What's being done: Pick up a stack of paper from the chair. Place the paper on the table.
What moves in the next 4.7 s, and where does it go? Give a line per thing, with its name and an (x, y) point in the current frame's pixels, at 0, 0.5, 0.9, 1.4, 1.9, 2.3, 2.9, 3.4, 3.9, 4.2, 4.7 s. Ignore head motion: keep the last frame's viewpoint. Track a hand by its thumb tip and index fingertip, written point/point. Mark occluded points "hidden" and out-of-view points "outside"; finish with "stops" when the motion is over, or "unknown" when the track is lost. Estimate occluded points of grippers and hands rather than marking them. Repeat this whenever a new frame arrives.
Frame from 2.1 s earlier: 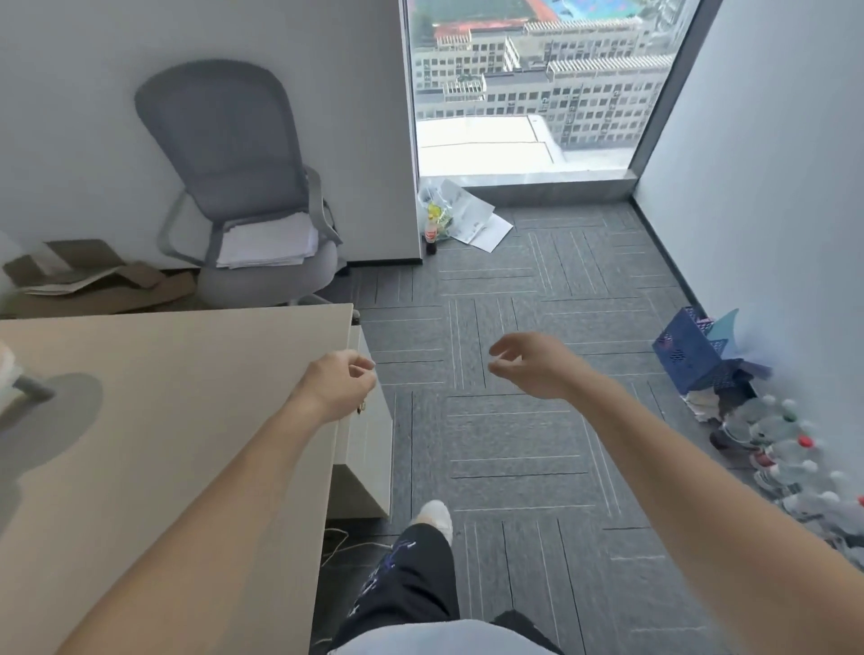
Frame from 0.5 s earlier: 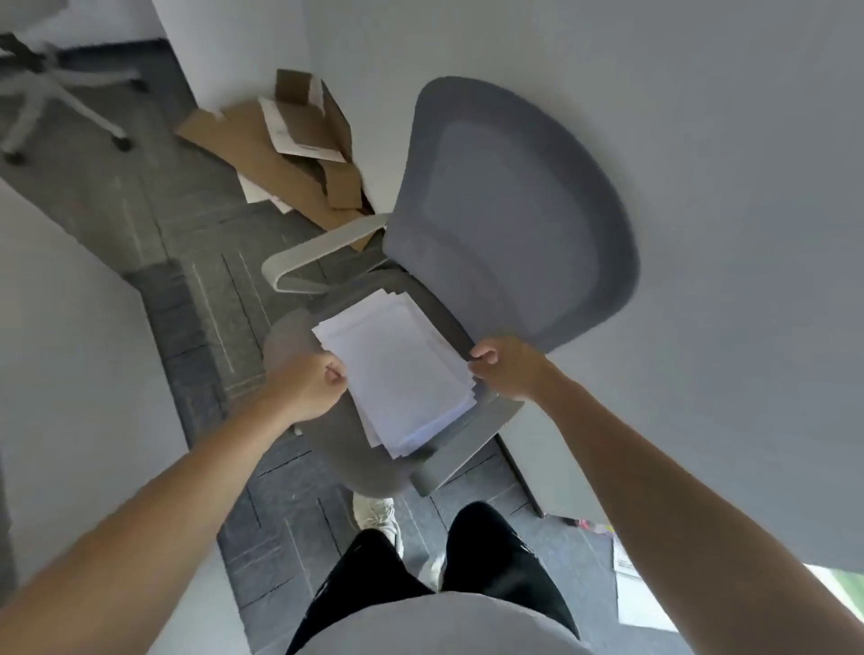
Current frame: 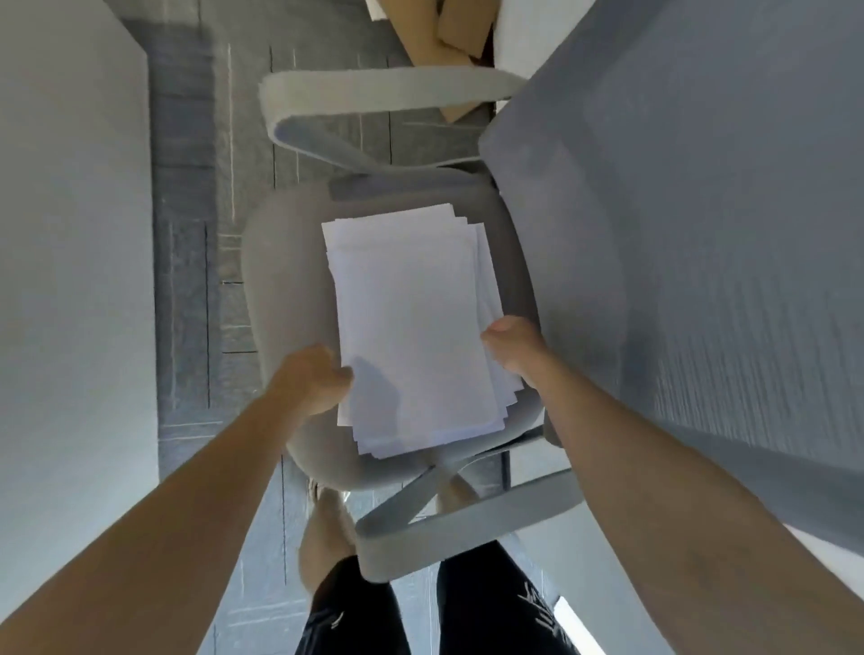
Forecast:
stack of white paper: (412, 338) (415, 333) (418, 335) (408, 339) (415, 340) (386, 321) hidden hidden hidden hidden hidden
left hand: (345, 364)/(328, 361) (375, 352)/(369, 365) (373, 350)/(351, 352) (379, 353)/(348, 354) (394, 351)/(347, 355) (324, 331)/(304, 367) unknown
right hand: (486, 340)/(487, 345) (474, 337)/(488, 333) (471, 337)/(485, 339) (450, 331)/(458, 336) (464, 350)/(451, 342) (467, 334)/(444, 326) unknown

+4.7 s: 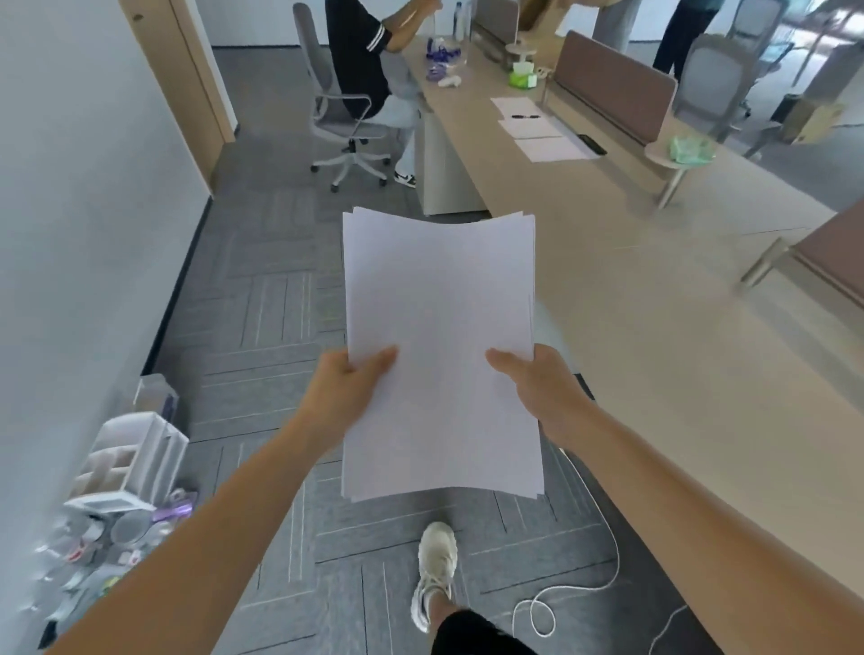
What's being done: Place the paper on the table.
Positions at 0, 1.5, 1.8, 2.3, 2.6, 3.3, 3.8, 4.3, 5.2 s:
stack of white paper: (441, 355) (439, 67) (485, 62) (532, 83) (544, 103) (556, 110) (569, 145) (581, 158) (584, 158)
left hand: (393, 351)/(397, 365) (421, 65)/(421, 66) (469, 63)/(467, 62) (519, 90)/(521, 89) (533, 108)/(538, 103) (552, 106)/(549, 111) (561, 135)/(556, 141) (558, 154)/(555, 152) (563, 159)/(553, 155)
right hand: (484, 350)/(480, 360) (454, 78)/(452, 78) (492, 65)/(496, 71) (533, 88)/(546, 89) (545, 107)/(560, 111) (562, 120)/(566, 121) (582, 168)/(578, 168) (594, 180)/(590, 183) (596, 184)/(593, 184)

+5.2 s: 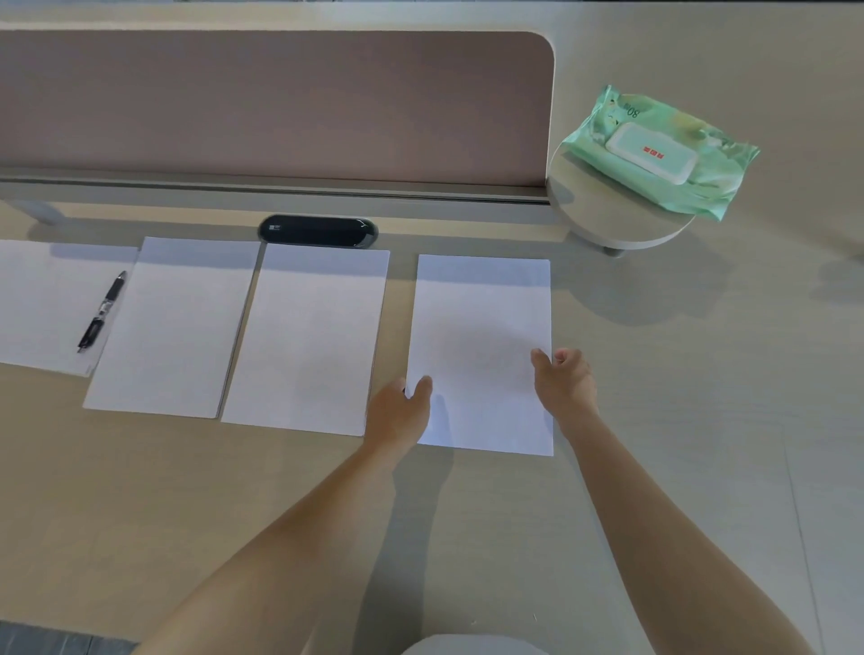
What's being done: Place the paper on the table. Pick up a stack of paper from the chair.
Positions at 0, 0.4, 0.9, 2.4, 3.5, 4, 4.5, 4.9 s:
stack of white paper: (481, 351) (482, 351) (470, 352) (467, 377) hidden hidden hidden hidden
left hand: (422, 379)/(404, 404) (424, 366)/(403, 392) (409, 376)/(401, 412) (389, 440)/(385, 450) outside unknown
right hand: (540, 351)/(552, 367) (538, 356)/(547, 358) (525, 355)/(540, 355) (590, 424)/(588, 425) unknown

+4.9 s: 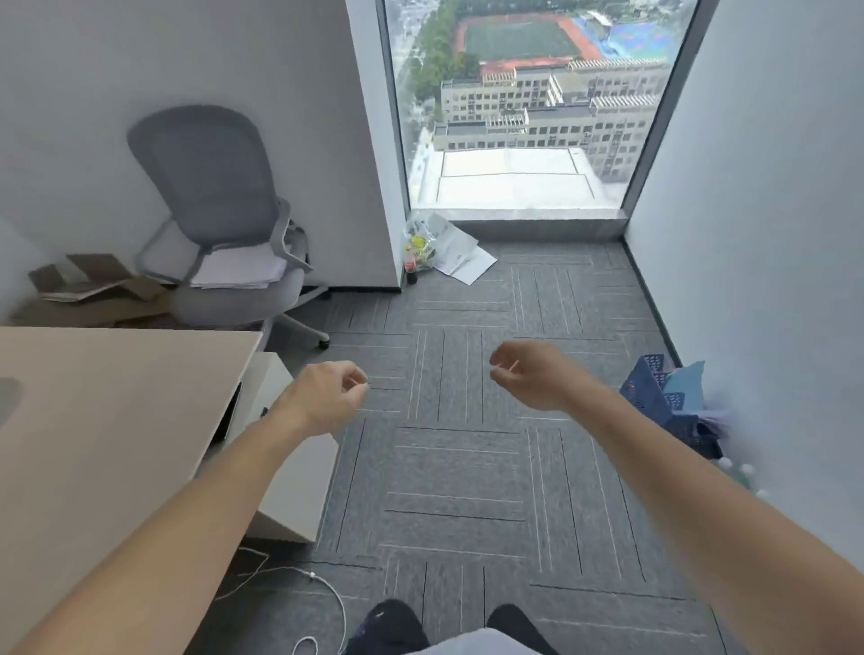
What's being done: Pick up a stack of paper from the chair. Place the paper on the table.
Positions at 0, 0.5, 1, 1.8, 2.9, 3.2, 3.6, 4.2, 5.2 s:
stack of white paper: (240, 266) (240, 266) (240, 266) (240, 266) (244, 268) (241, 270) (224, 246) (134, 143) (287, 184)
left hand: (363, 385)/(367, 385) (301, 245)/(303, 248) (229, 199)/(229, 203) (177, 216)/(177, 222) (238, 278)/(242, 288) (234, 281)/(241, 291) (209, 253)/(225, 276) (116, 147)/(133, 156) (312, 176)/(343, 170)
right hand: (491, 367)/(490, 361) (380, 212)/(383, 213) (297, 170)/(298, 175) (207, 183)/(212, 188) (239, 254)/(246, 254) (235, 259)/(238, 263) (218, 235)/(218, 240) (122, 132)/(124, 137) (251, 182)/(258, 185)

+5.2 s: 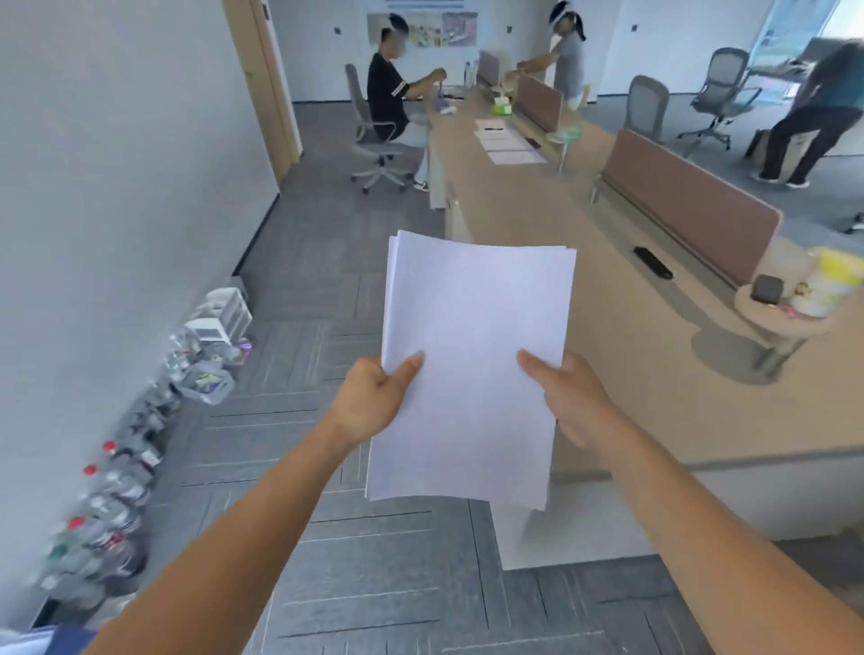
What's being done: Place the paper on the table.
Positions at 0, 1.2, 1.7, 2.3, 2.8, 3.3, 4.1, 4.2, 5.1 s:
stack of white paper: (471, 370) (410, 155) (436, 129) (444, 110) (466, 103) (513, 114) (514, 129) stops
left hand: (422, 353)/(389, 397) (388, 149)/(392, 162) (420, 122)/(421, 133) (431, 107)/(433, 112) (458, 103)/(453, 106) (507, 112)/(510, 109) (512, 127)/(513, 123) stops
right hand: (516, 352)/(508, 358) (426, 148)/(423, 150) (450, 124)/(449, 126) (455, 108)/(455, 110) (472, 95)/(477, 101) (516, 118)/(516, 113) (516, 131)/(518, 130) (516, 129)/(517, 132) (513, 134)/(515, 137)

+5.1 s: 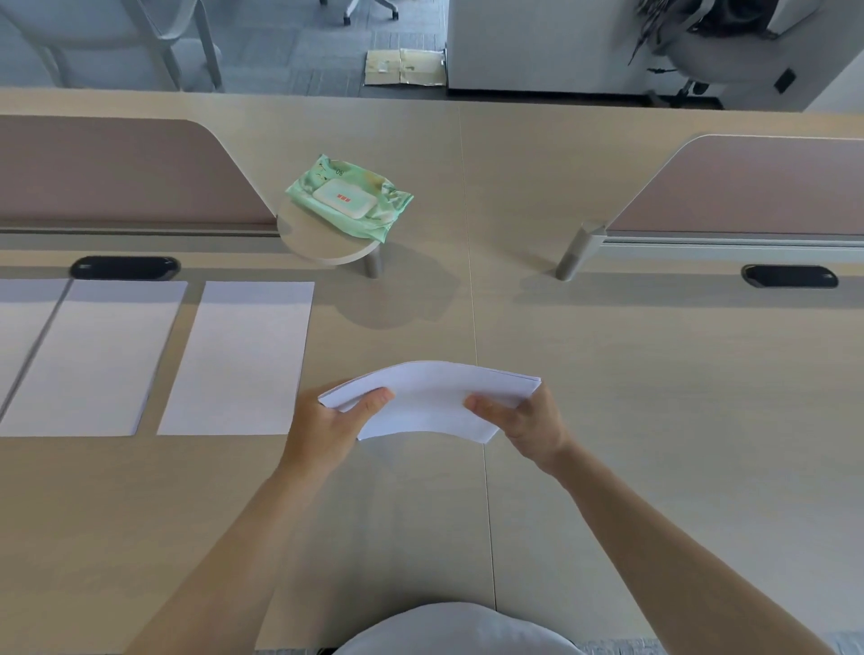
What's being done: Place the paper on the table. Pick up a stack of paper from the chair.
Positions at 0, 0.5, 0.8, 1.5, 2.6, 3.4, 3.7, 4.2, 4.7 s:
stack of white paper: (431, 400) (419, 369) (434, 387) (408, 370) (408, 360) (407, 346) (407, 346) (407, 346) hidden
left hand: (388, 390)/(387, 388) (366, 293)/(358, 288) (358, 357)/(368, 376) (342, 359)/(334, 364) (347, 363)/(343, 355) (377, 427)/(385, 438) (499, 477)/(505, 477) outside outside
right hand: (469, 397)/(467, 391) (502, 343)/(487, 360) (491, 359)/(479, 374) (446, 342)/(453, 351) (446, 345)/(455, 358) (523, 399)/(523, 409) (639, 562)/(637, 557) outside outside

